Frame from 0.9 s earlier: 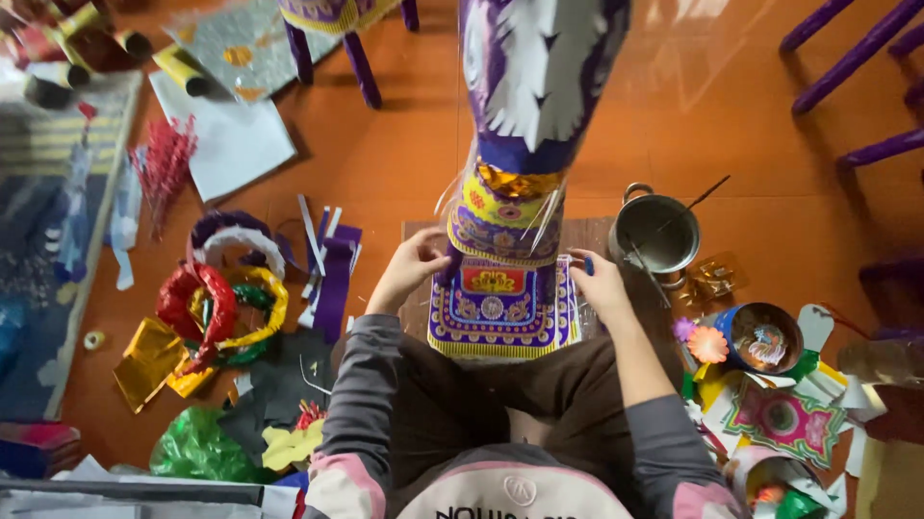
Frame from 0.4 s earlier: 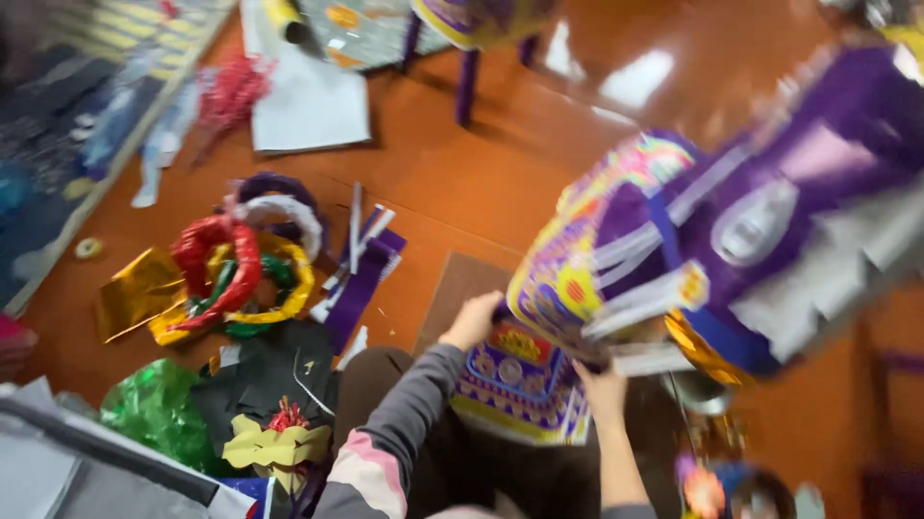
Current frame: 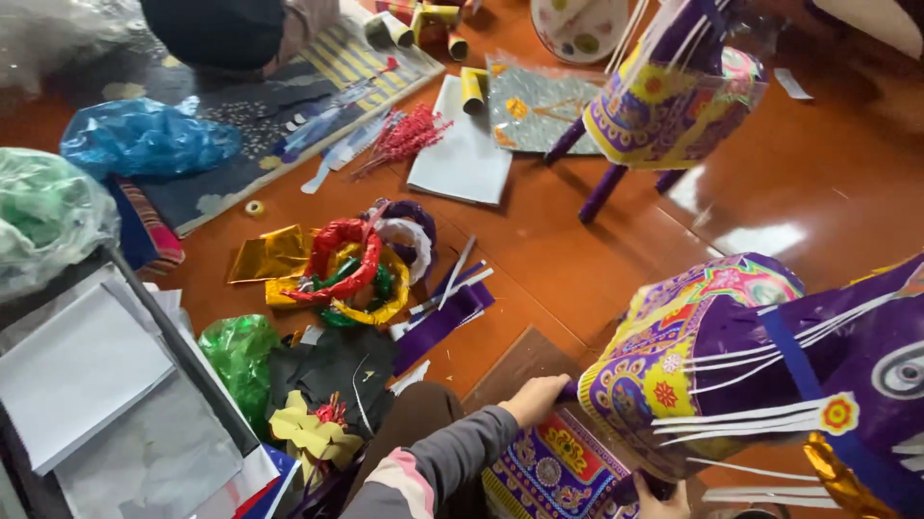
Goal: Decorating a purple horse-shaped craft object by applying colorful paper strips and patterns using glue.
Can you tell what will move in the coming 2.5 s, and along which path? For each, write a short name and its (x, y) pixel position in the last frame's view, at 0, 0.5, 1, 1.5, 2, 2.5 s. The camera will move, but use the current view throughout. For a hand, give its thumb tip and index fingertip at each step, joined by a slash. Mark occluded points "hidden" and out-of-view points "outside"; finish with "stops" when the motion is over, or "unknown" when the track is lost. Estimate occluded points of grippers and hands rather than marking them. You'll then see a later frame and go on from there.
purple decorated paper horse: (729, 368) (724, 362) (687, 369) stops
left hand: (559, 401)/(566, 395) (542, 415)/(552, 371) (524, 483)/(521, 471) (499, 487)/(503, 476) (499, 496)/(504, 483) (506, 506)/(508, 497)
right hand: (637, 468)/(665, 463) (660, 488)/(677, 480) outside outside outside outside

